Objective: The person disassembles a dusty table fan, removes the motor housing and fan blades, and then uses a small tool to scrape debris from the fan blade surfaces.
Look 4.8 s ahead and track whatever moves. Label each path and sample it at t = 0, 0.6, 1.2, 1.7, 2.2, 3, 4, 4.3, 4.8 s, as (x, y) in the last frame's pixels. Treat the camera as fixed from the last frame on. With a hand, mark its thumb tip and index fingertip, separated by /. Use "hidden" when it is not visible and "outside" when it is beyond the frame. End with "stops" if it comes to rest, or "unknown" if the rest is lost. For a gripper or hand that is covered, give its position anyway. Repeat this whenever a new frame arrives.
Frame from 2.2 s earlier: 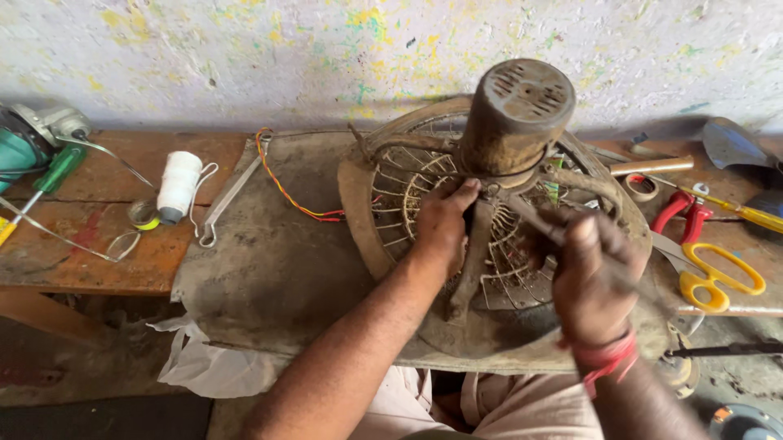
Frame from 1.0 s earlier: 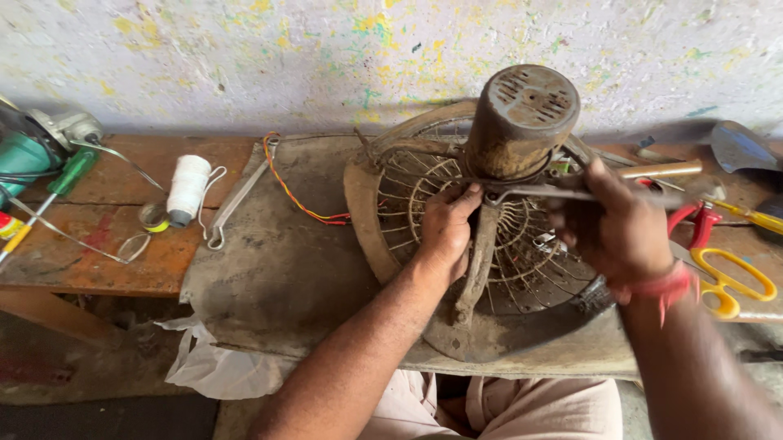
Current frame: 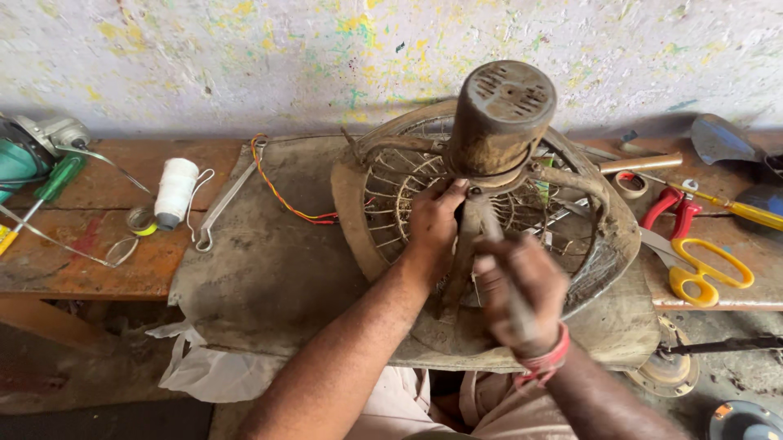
dusty fan frame with grille and motor: (483, 205) (485, 208) (483, 208) (486, 207) (481, 208) (486, 205) (418, 203) (409, 208) (405, 207)
offset ring spanner: (508, 275) (585, 209) (580, 221) (577, 260) (553, 271) (566, 271) (532, 307) (562, 197) (516, 166)
left hand: (461, 183)/(474, 178) (461, 185)/(470, 180) (463, 185)/(476, 187) (463, 188)/(475, 188) (456, 188)/(468, 187) (482, 225)/(487, 222) (367, 188)/(347, 161) (445, 241)/(441, 237) (436, 221)/(434, 206)
right hand: (479, 252)/(478, 239) (591, 183)/(558, 199) (597, 201)/(563, 207) (562, 232)/(539, 237) (530, 242)/(509, 242) (579, 237)/(532, 247) (488, 275)/(481, 260) (554, 186)/(518, 185) (508, 157)/(491, 163)

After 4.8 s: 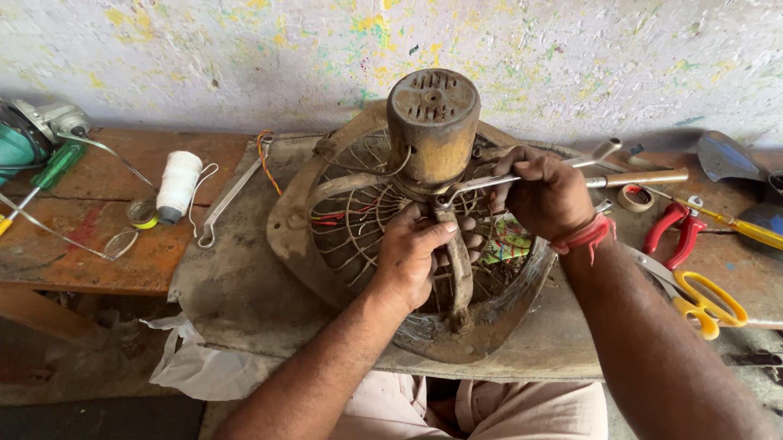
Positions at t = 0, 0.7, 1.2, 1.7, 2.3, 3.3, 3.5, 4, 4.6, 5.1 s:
offset ring spanner: (532, 175) (527, 262) (530, 257) (566, 227) (516, 148) (534, 265) (550, 240) (565, 193) (522, 155) (545, 178)
right hand: (525, 165)/(507, 170) (538, 246)/(509, 237) (522, 251)/(495, 246) (565, 211)/(535, 215) (508, 137)/(498, 154) (531, 233)/(493, 233) (546, 212)/(514, 225) (566, 165)/(535, 188) (499, 147)/(502, 163) (516, 166)/(513, 172)

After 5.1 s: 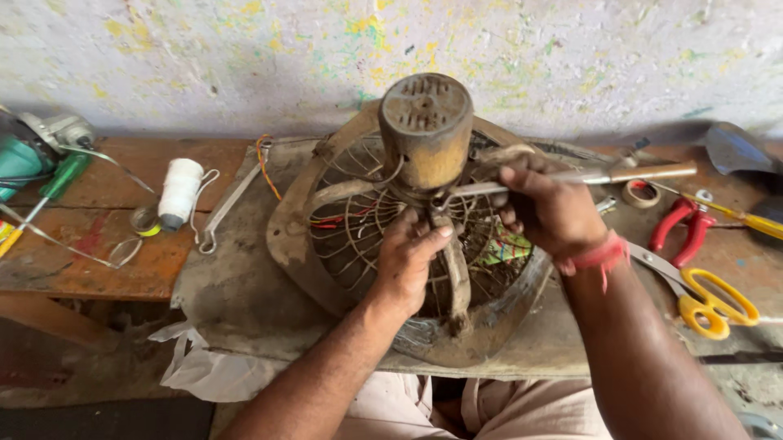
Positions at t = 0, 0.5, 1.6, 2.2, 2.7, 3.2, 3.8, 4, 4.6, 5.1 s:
offset ring spanner: (538, 183) (513, 164) (522, 179) (535, 199) (560, 244) (536, 220) (586, 140) (602, 116) (541, 109) (507, 211)
left hand: (444, 232)/(440, 218) (430, 210)/(434, 212) (433, 208)/(435, 209) (454, 233)/(443, 220) (453, 230)/(446, 223) (462, 230)/(468, 221) (463, 238)/(473, 231) (466, 237)/(467, 247) (477, 173)/(452, 111) (469, 171)/(444, 114)
right hand: (509, 172)/(506, 178) (508, 138)/(499, 151) (480, 204)/(486, 176) (480, 210)/(476, 193) (485, 224)/(496, 232) (471, 215)/(486, 220) (539, 168)/(543, 172) (515, 142)/(524, 148) (499, 143)/(505, 139) (474, 183)/(494, 199)

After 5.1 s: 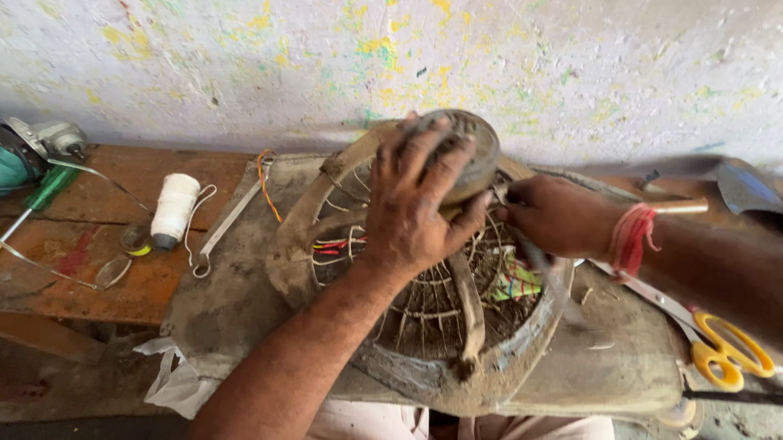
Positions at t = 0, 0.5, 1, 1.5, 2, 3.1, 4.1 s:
offset ring spanner: (524, 238) (541, 202) (568, 136) (532, 123) (530, 144) (586, 143) (546, 144)
right hand: (490, 208)/(509, 224) (536, 164)/(524, 177) (502, 168)/(506, 165) (500, 165)/(507, 147) (503, 161)/(518, 158) (515, 158)/(527, 173) (506, 174)/(504, 169)

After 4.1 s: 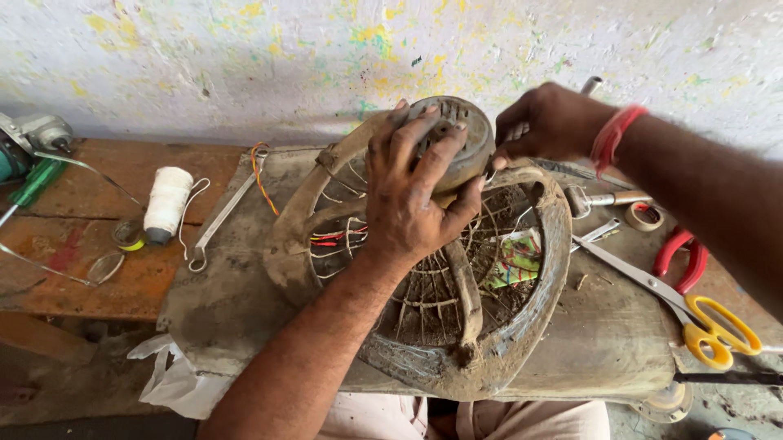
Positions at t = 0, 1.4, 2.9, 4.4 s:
dusty fan frame with grille and motor: (423, 236) (424, 235) (433, 228) (449, 230)
offset ring spanner: (541, 131) (584, 125) (569, 121) outside
left hand: (480, 181)/(460, 132) (478, 176)/(460, 123) (481, 174)/(466, 125) (378, 310)/(381, 310)
right hand: (501, 162)/(499, 157) (501, 144)/(511, 157) (503, 167)/(517, 154) (595, 328)/(588, 279)

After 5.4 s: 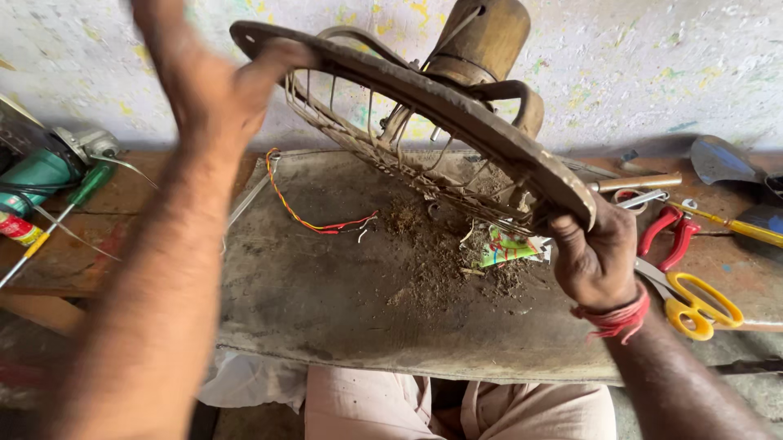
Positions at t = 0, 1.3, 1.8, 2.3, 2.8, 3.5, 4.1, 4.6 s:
dusty fan frame with grille and motor: (428, 128) (369, 181) (495, 132) (470, 170) (480, 164) (456, 165) (477, 168) (474, 170)
right hand: (553, 219)/(537, 199) (463, 292)/(458, 272) (576, 261)/(552, 261) (644, 173)/(593, 189) (689, 174)/(625, 162) (685, 196)/(636, 204) (726, 236)/(727, 217) (582, 267)/(549, 261)

